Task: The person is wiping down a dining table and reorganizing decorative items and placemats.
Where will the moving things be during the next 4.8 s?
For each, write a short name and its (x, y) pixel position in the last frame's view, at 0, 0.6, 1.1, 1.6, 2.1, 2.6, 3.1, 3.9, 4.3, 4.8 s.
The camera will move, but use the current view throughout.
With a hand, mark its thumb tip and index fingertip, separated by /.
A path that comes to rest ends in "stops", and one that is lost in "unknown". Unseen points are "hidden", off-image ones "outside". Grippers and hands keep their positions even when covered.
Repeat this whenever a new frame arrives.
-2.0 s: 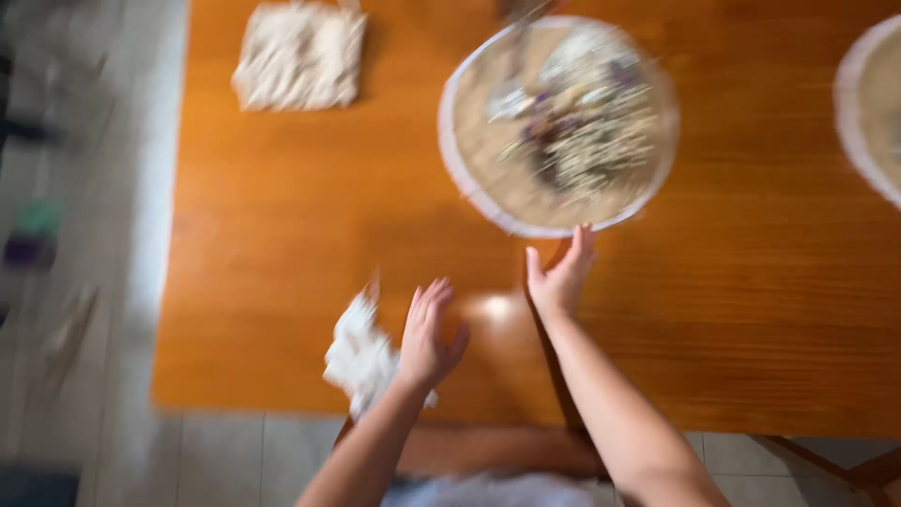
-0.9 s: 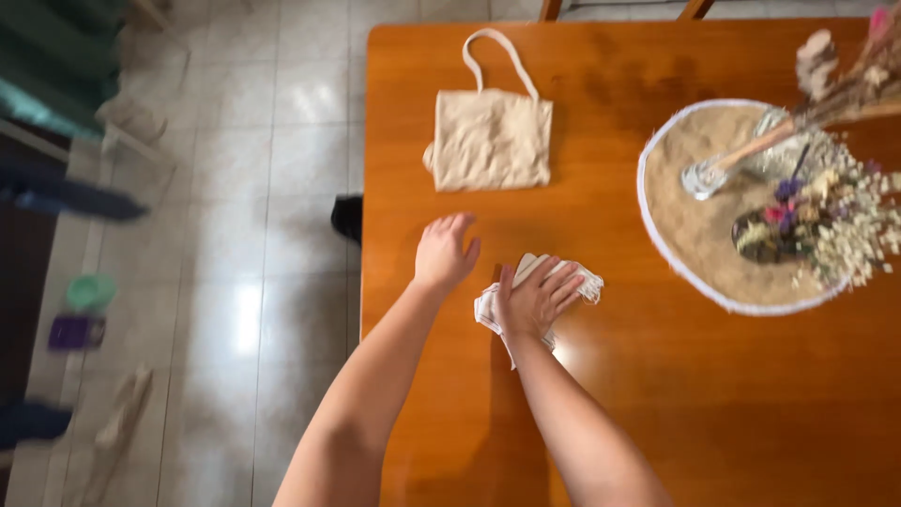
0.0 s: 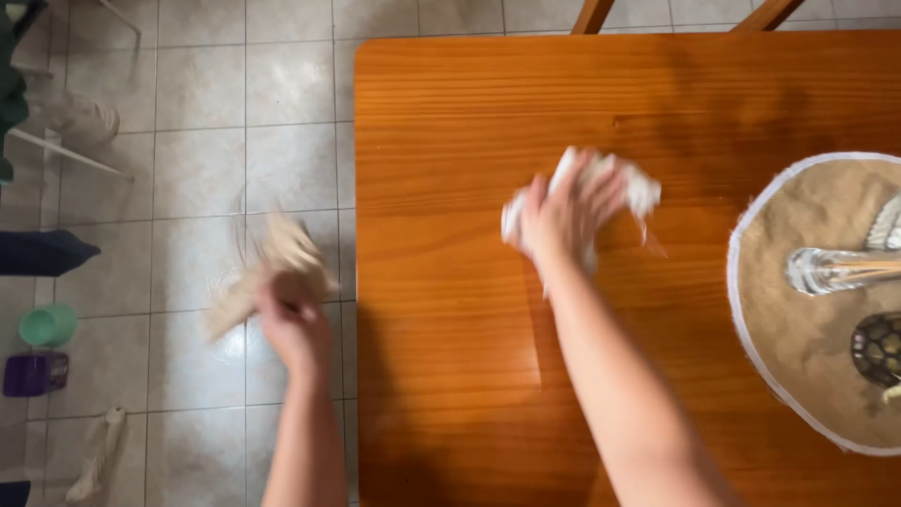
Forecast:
white cleaning rag: (574, 208) (431, 144) (384, 499) outside (502, 398) (444, 179) outside outside outside hidden
beige fabric bag with strap: (275, 272) (338, 316) (247, 467) outside (298, 447) (303, 382) (288, 498) outside outside outside
left hand: (301, 285)/(290, 275) (408, 320)/(381, 300) (252, 450)/(263, 425) outside/(311, 491) (332, 431)/(312, 403) (359, 378)/(324, 356) (287, 506)/(291, 479) outside outside outside
right hand: (541, 177)/(596, 151) (423, 164)/(395, 127) outside/(336, 493) outside (466, 362)/(533, 356) (420, 202)/(416, 166) outside outside outside outside

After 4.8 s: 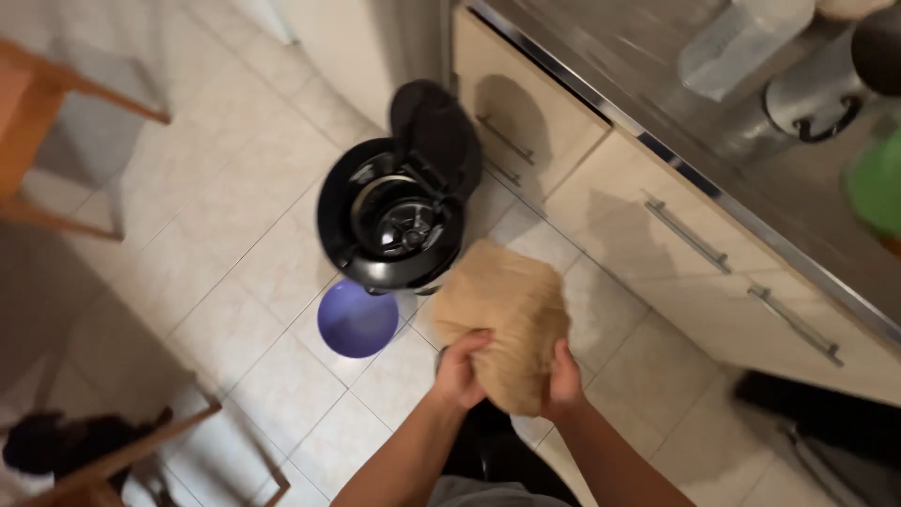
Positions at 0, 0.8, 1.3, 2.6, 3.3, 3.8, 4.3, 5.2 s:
beige fabric bag with strap: (503, 318) (568, 243) (562, 230) (424, 170) (409, 188) (408, 217) hidden hidden
light wood drawer with metal handle: (493, 166) (472, 181) (454, 179) (451, 188) (451, 188) (427, 227) (408, 224) (548, 217)
left hand: (480, 336)/(493, 327) (495, 214)/(481, 190) (470, 212)/(462, 196) (444, 178)/(428, 164) (436, 187)/(403, 177) (430, 234)/(423, 247) (403, 218)/(418, 213) (598, 270)/(568, 238)
right hand: (554, 339)/(521, 327) (574, 248)/(574, 242) (568, 233)/(567, 226) (447, 184)/(444, 171) (436, 199)/(437, 183) (464, 260)/(452, 263) (441, 240)/(436, 238) (578, 305)/(574, 286)

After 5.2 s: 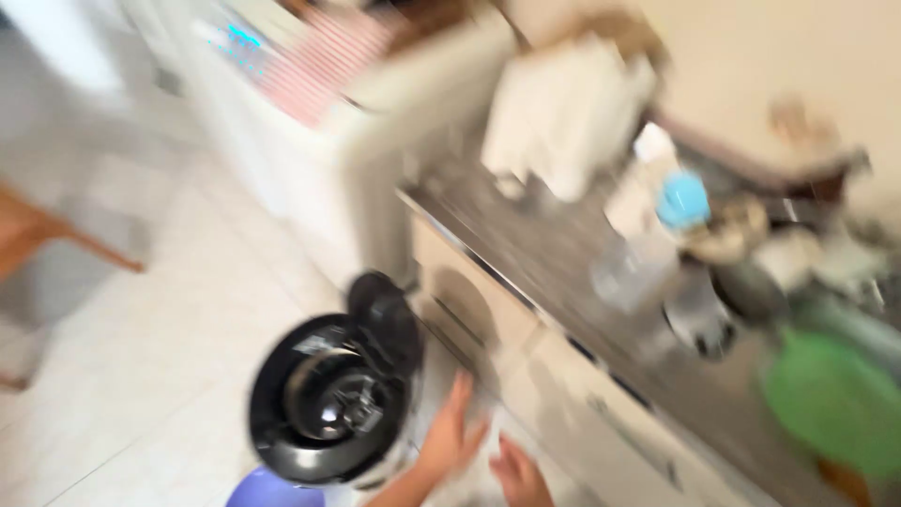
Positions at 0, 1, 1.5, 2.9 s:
white cleaning rag: hidden outside outside (519, 349)
left hand: (486, 418)/(467, 374) outside outside (524, 356)/(526, 326)
right hand: (491, 455)/(496, 431) outside outside (528, 399)/(537, 366)

